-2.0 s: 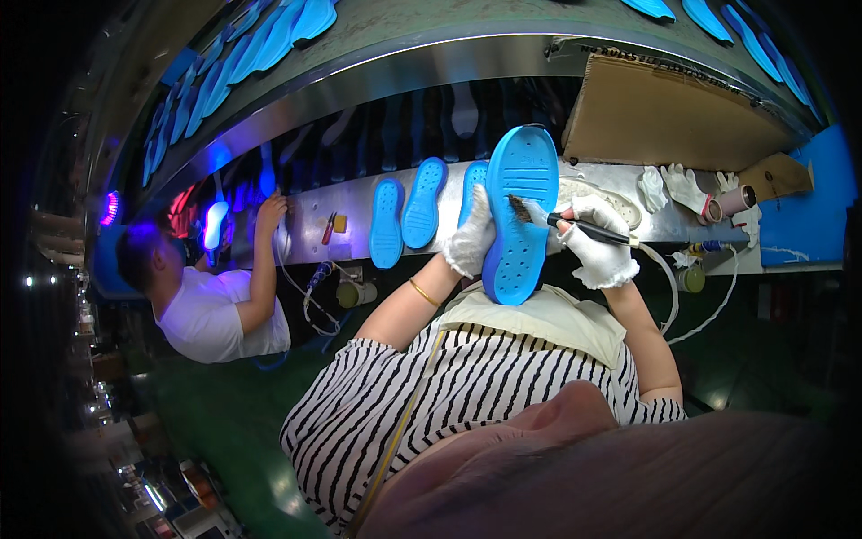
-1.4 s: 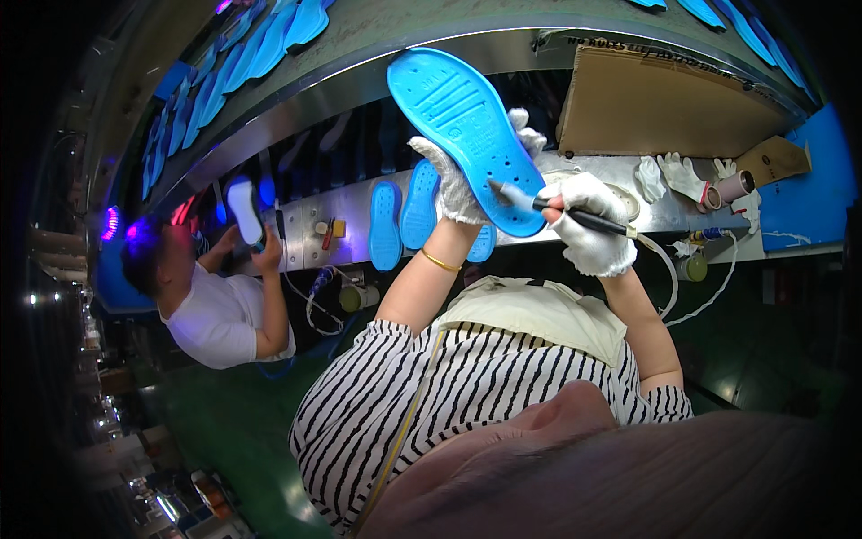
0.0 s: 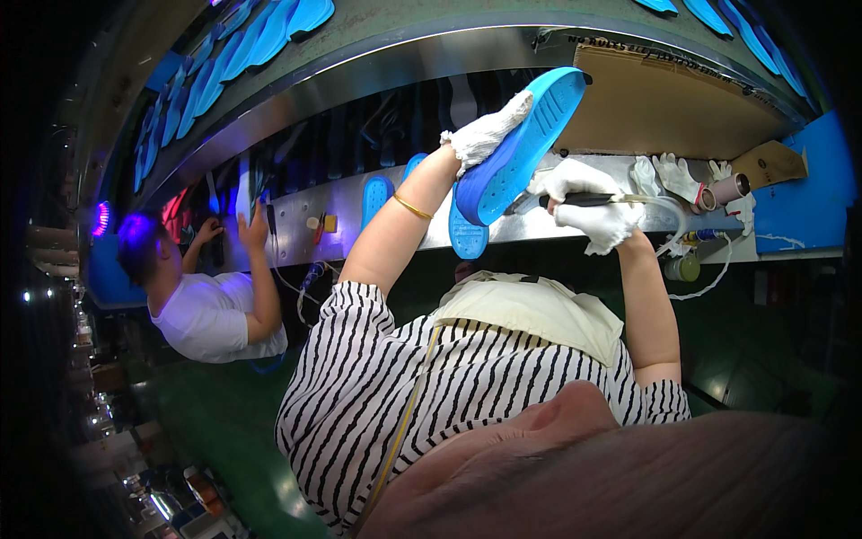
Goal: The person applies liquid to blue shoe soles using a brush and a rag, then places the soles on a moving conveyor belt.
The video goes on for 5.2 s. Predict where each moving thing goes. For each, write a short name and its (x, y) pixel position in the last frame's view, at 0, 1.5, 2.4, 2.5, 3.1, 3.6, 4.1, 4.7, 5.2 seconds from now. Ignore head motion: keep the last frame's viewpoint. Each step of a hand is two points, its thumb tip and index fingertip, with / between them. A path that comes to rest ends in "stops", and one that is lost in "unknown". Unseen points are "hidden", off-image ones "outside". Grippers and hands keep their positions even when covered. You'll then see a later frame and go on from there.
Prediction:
blue shoe sole: (523, 146) (509, 168) (505, 120) (502, 112) (501, 100) (534, 118) (552, 160) (553, 168) (548, 155)
black brush with hose: (579, 201) (548, 220) (558, 208) (568, 195) (564, 198) (547, 204) (565, 195) (640, 146) (597, 161)
left hand: (530, 97)/(544, 109) (461, 131)/(522, 128) (444, 126)/(518, 107) (441, 128)/(515, 104) (439, 101)/(517, 86) (481, 85)/(545, 103) (526, 115)/(544, 146) (512, 125)/(565, 151) (497, 127)/(551, 140)
right hand: (558, 207)/(558, 197) (537, 218)/(535, 205) (542, 212)/(546, 201) (551, 202)/(555, 188) (547, 209)/(549, 197) (544, 211)/(539, 205) (561, 210)/(559, 200) (626, 144)/(630, 136) (575, 161)/(585, 151)

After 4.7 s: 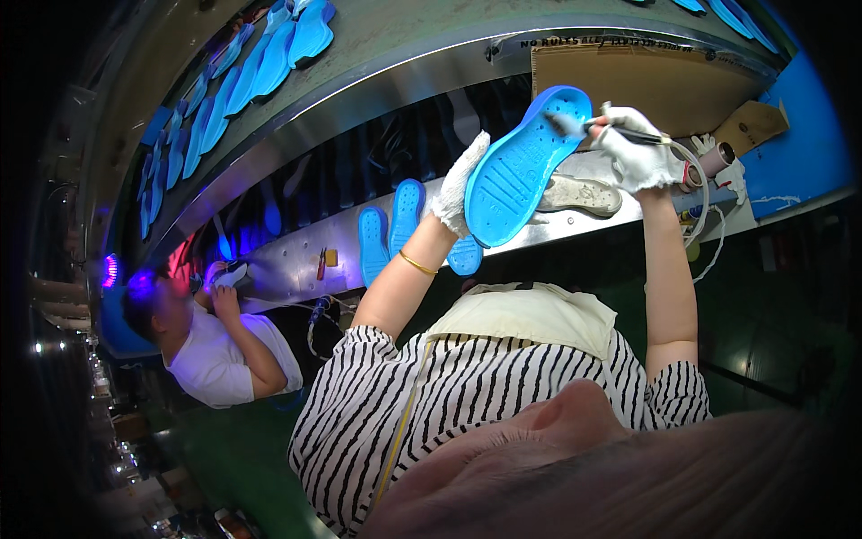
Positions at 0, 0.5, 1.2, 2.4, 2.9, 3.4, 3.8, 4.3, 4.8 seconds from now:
blue shoe sole: (525, 166) (519, 154) (508, 137) outside stops
blue shoe sole: (311, 34) (311, 34) (311, 34) (305, 28) (301, 134) (453, 229) (471, 218) (427, 236) (451, 221)
black brush with hose: (609, 131) (569, 153) (573, 157) (592, 189) (606, 172) (545, 172) (510, 180) (492, 201) (520, 231)
left hand: (486, 134)/(539, 150) (473, 138)/(526, 142) (461, 128)/(516, 131) (326, 56)/(316, 46) (215, 79)/(261, 57) (402, 156)/(464, 148) (419, 156)/(471, 139) (387, 169)/(453, 156) (439, 201)/(469, 189)
right hand: (596, 132)/(598, 124) (548, 157)/(556, 146) (571, 166)/(569, 158) (581, 186)/(580, 177) (598, 176)/(607, 161) (536, 176)/(538, 161) (493, 183)/(491, 166) (486, 213)/(487, 194) (508, 236)/(512, 227)

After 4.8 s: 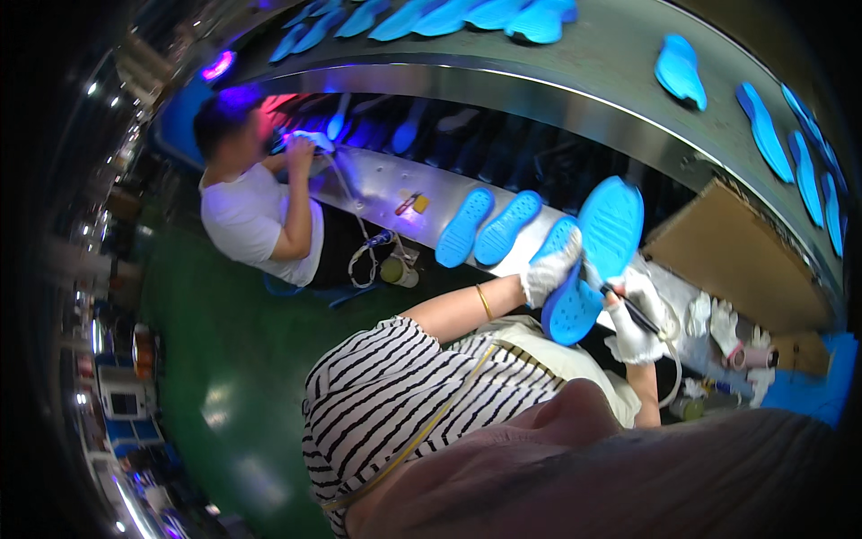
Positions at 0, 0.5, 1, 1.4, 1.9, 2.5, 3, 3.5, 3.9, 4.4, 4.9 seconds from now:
blue shoe sole: (595, 259) (592, 201) (632, 204) (641, 237) (629, 242) (592, 229) (622, 265) (614, 244) (640, 237) (652, 206) (657, 201)
black brush with hose: (622, 300) (625, 291) (624, 299) (629, 302) (649, 303) (663, 283) (651, 283) (631, 287) (673, 291) (633, 297) (642, 295)
left hand: (586, 234)/(604, 241) (533, 179)/(626, 194) (575, 189)/(645, 206) (646, 206)/(645, 225) (644, 212)/(645, 229) (580, 168)/(616, 206) (601, 210)/(640, 234) (592, 197)/(638, 222) (597, 202)/(652, 228) (594, 187)/(647, 206) (596, 171)/(655, 201)
right hand: (612, 298)/(618, 294) (612, 292)/(622, 285) (610, 302)/(617, 294) (615, 306)/(620, 299) (635, 303)/(640, 299) (656, 285)/(667, 276) (638, 276)/(650, 265) (625, 290)/(633, 279) (664, 289)/(672, 281) (620, 294)/(629, 290) (630, 300)/(637, 287)

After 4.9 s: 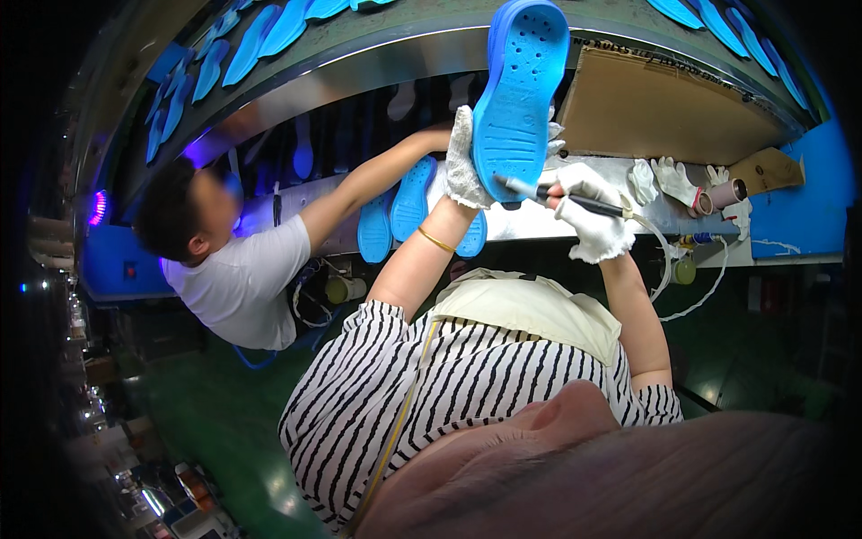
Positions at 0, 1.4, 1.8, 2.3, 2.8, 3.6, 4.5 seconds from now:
blue shoe sole: (519, 101) (554, 126) (537, 123) (537, 128) (553, 148) (525, 41) outside
black brush with hose: (563, 198) (591, 177) (596, 169) (559, 162) (632, 119) (653, 182) (639, 180)
left hand: (453, 103)/(534, 99) (516, 94)/(565, 116) (499, 105)/(553, 109) (495, 114)/(548, 118) (503, 128)/(558, 139) (466, 12)/(550, 27) outside
right hand: (553, 208)/(554, 193) (581, 182)/(579, 172) (584, 168)/(583, 158) (552, 167)/(555, 154) (622, 117)/(627, 108) (638, 189)/(648, 179) (630, 187)/(641, 179)

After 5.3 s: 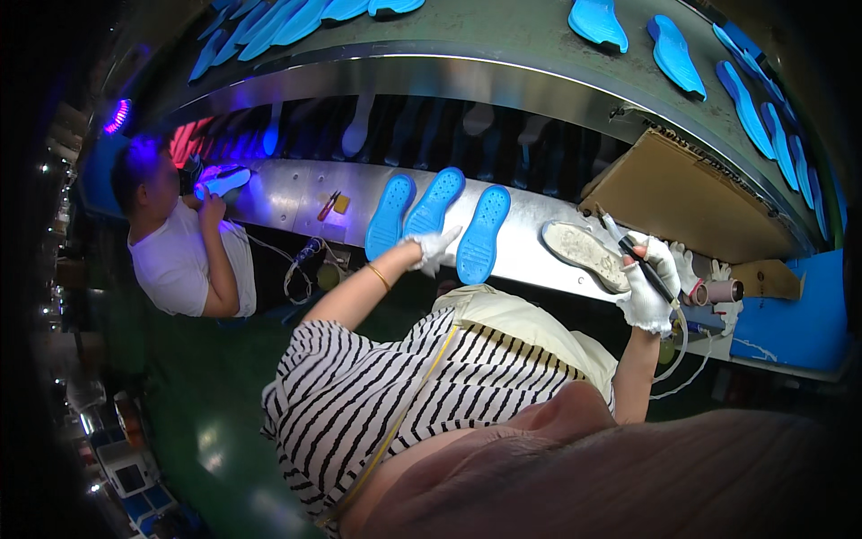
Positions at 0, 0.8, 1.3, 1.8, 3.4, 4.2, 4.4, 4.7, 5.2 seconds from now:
blue shoe sole: (482, 234) (501, 222) (452, 256) (533, 228) (539, 191) (581, 183) (576, 190) (562, 197) (554, 180)
black brush with hose: (636, 256) (636, 267) (618, 256) (615, 220) (570, 270) (582, 272) (582, 267) (585, 254) (609, 263)
left hand: (463, 235)/(458, 241) (463, 245)/(465, 233) (452, 159)/(473, 172) (496, 155)/(553, 168) (495, 170)/(576, 193) (547, 172)/(597, 178) (578, 158)/(592, 180) (586, 163)/(587, 177) (566, 146)/(574, 164)
right hand: (627, 260)/(637, 251) (622, 268)/(632, 258) (613, 260)/(623, 250) (598, 217)/(611, 203) (561, 272)/(571, 265) (572, 280)/(574, 269) (570, 274)/(573, 265) (574, 270)/(577, 260) (600, 268)/(606, 260)

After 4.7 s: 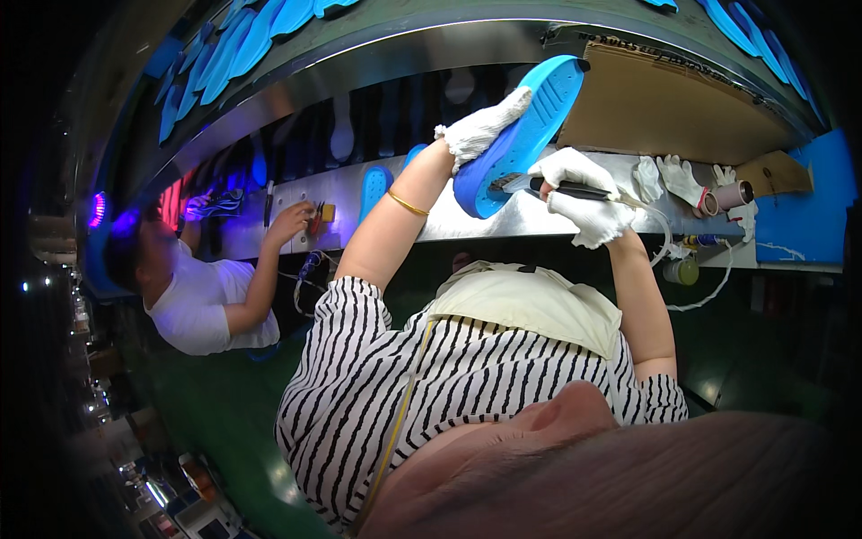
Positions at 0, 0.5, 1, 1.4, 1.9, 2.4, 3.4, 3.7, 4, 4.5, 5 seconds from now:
blue shoe sole: (523, 137) (507, 123) (513, 181) (531, 184) (508, 149) (535, 132) (509, 95) (526, 104) (552, 129) (569, 163) (555, 129)
black brush with hose: (559, 187) (586, 190) (599, 177) (583, 192) (553, 228) (578, 198) (561, 212) (565, 225) (551, 214) (580, 201) (573, 231)
left hand: (531, 96)/(544, 111) (502, 86)/(524, 102) (492, 139)/(533, 145) (493, 138)/(551, 142) (458, 119)/(528, 119) (470, 129)/(550, 123) (443, 97)/(527, 85) (463, 90)/(541, 97) (510, 89)/(551, 115) (554, 118)/(567, 149) (511, 105)/(571, 123)
right hand: (552, 206)/(552, 195) (577, 198)/(581, 188) (587, 174)/(596, 161) (566, 193)/(574, 174) (539, 224)/(542, 206) (563, 201)/(569, 192) (550, 224)/(552, 213) (552, 233)/(557, 223) (547, 224)/(546, 213) (576, 220)/(573, 208) (556, 233)/(557, 221)

